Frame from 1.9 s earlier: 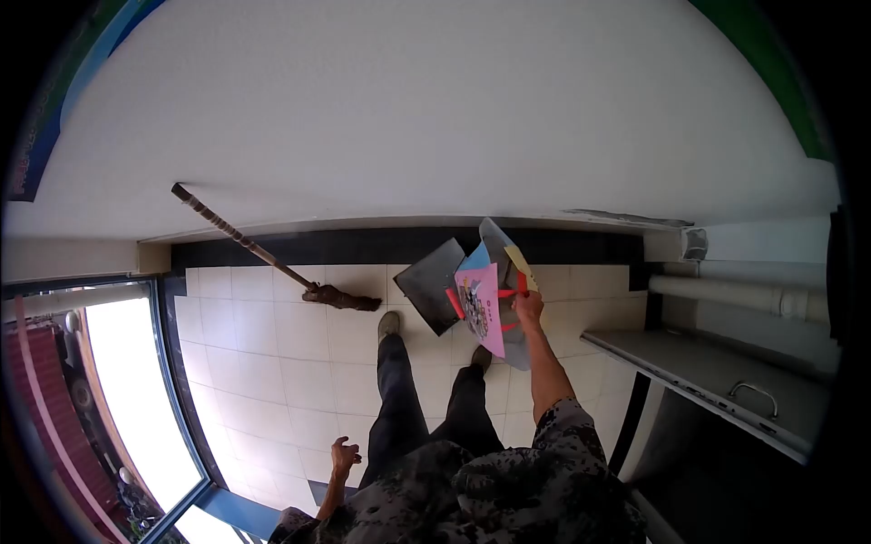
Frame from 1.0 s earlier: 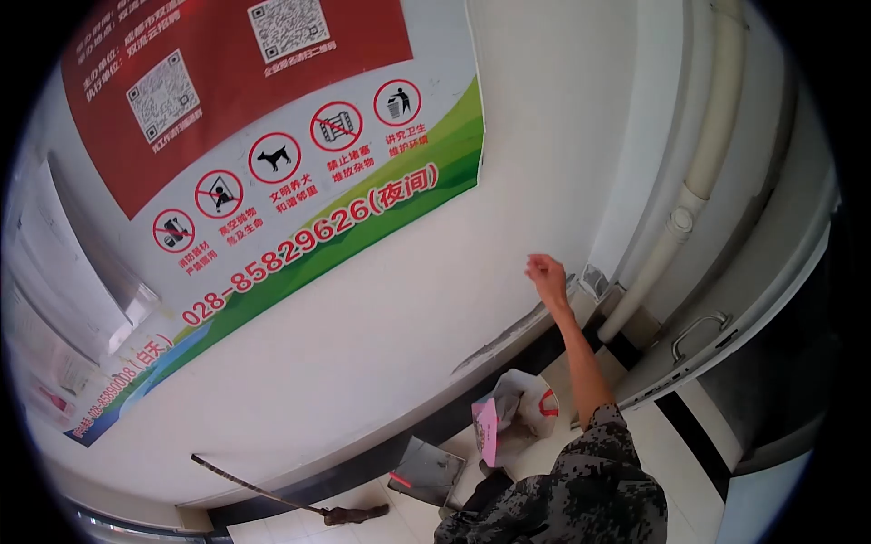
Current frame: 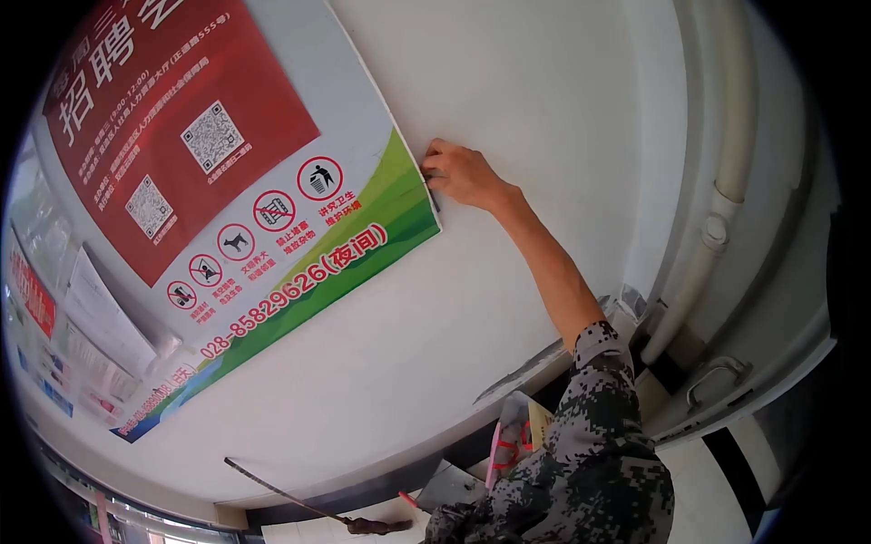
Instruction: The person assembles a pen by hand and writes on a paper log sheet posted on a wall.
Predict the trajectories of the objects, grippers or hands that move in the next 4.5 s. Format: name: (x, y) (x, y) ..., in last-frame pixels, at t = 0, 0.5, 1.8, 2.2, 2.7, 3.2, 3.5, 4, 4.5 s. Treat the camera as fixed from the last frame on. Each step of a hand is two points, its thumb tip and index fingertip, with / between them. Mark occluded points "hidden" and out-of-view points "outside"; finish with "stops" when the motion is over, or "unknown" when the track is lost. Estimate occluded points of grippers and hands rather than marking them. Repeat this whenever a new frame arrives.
clear pen with black grip: (430, 190) (534, 186) (235, 503) (207, 503) (196, 496) (188, 486) (184, 483) (164, 459) (97, 350)
left hand: (414, 526)/(410, 524) outside (232, 508)/(237, 508) (203, 505)/(207, 502) (184, 500)/(187, 493) (178, 490)/(181, 484) (175, 486)/(180, 482) (169, 474)/(172, 465) (140, 379)/(126, 365)
right hand: (431, 179)/(424, 173) (543, 193)/(540, 188) (222, 492)/(228, 495) (204, 451)/(205, 454) (209, 477)/(208, 478) (197, 475)/(198, 474) (189, 477)/(191, 476) (156, 454)/(164, 457) (93, 345)/(94, 330)

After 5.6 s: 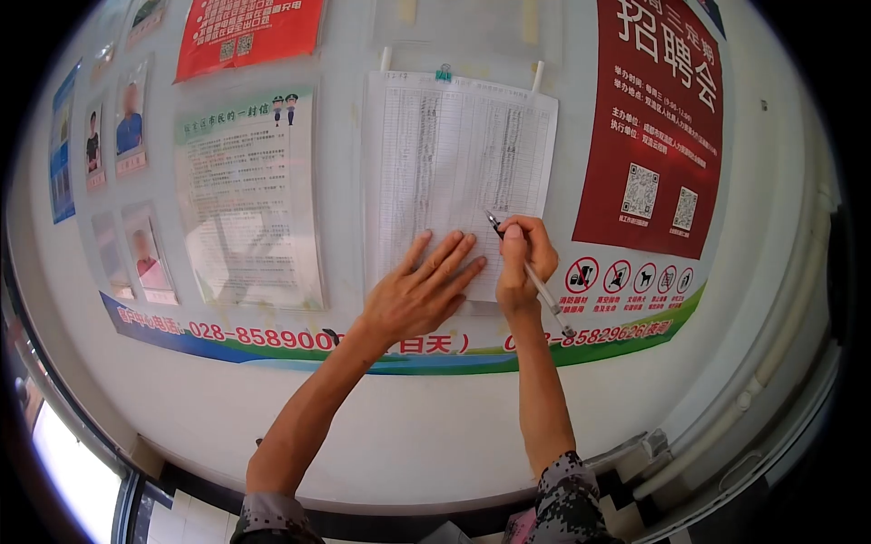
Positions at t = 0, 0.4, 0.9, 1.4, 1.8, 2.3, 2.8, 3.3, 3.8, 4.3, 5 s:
right hand: (513, 230)/(502, 227) (508, 225)/(497, 222) (499, 224)/(494, 227) stops

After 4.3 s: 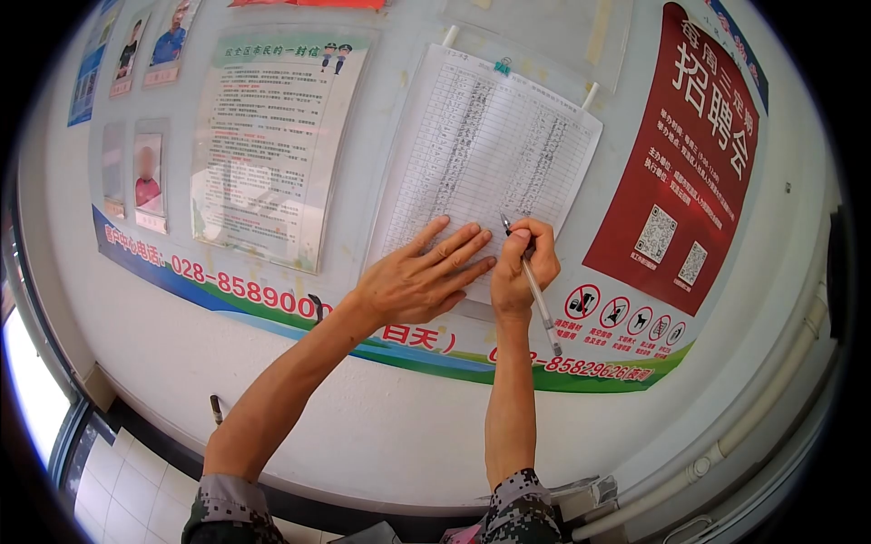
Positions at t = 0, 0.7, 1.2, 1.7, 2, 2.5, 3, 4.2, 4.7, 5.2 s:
right hand: (519, 229)/(515, 229) (526, 228)/(519, 228) (527, 227)/(519, 227) (529, 229)/(520, 227) (530, 230)/(521, 228) (538, 234)/(530, 234) stops

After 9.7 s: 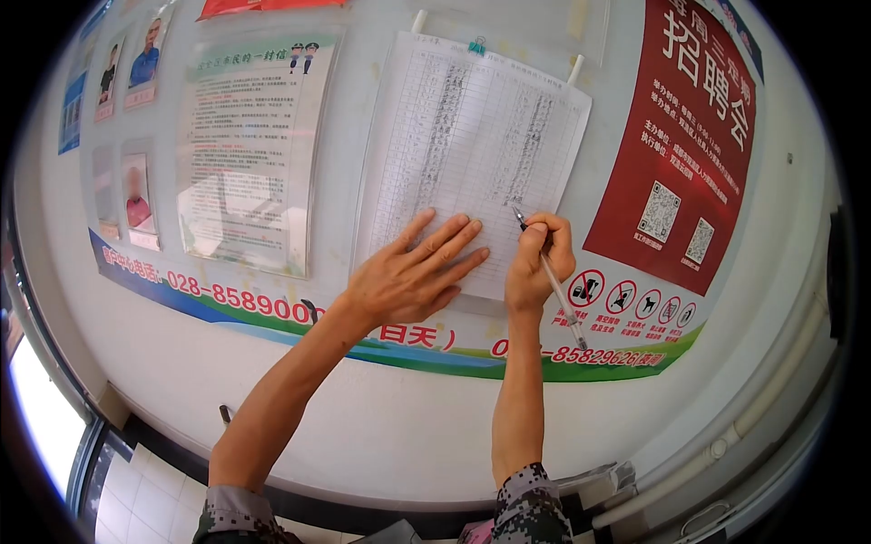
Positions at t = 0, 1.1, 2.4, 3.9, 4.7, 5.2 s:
clear pen with black grip: (550, 272) (548, 273) (551, 276) (551, 275) (539, 278) (526, 275)
right hand: (536, 220)/(528, 223) (537, 218)/(528, 221) (542, 224)/(534, 225) (544, 225)/(532, 223) (522, 228)/(517, 228) (507, 220)/(502, 220)

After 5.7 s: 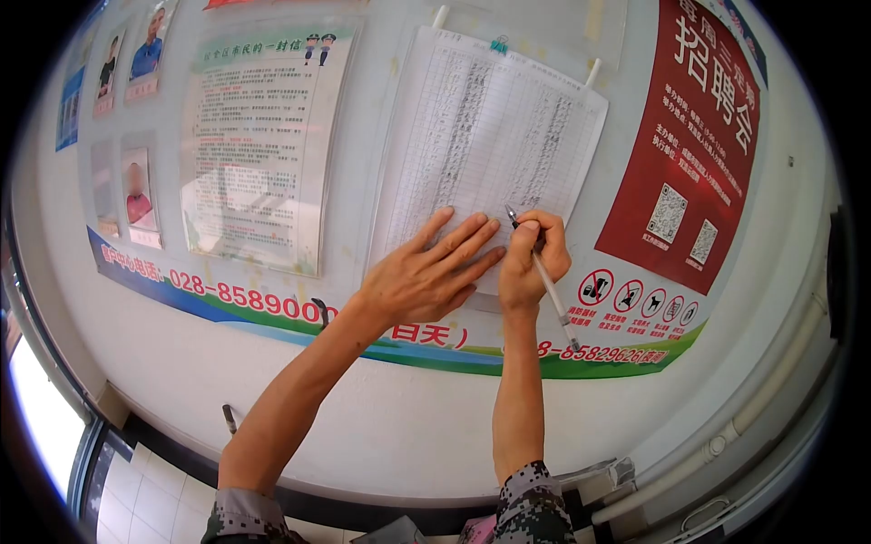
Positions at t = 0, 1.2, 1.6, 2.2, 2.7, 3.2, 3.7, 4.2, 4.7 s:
right hand: (526, 222)/(521, 221) (531, 225)/(525, 224) (533, 224)/(528, 224) (532, 223)/(525, 224) (533, 224)/(528, 223) (539, 226)/(532, 226) stops

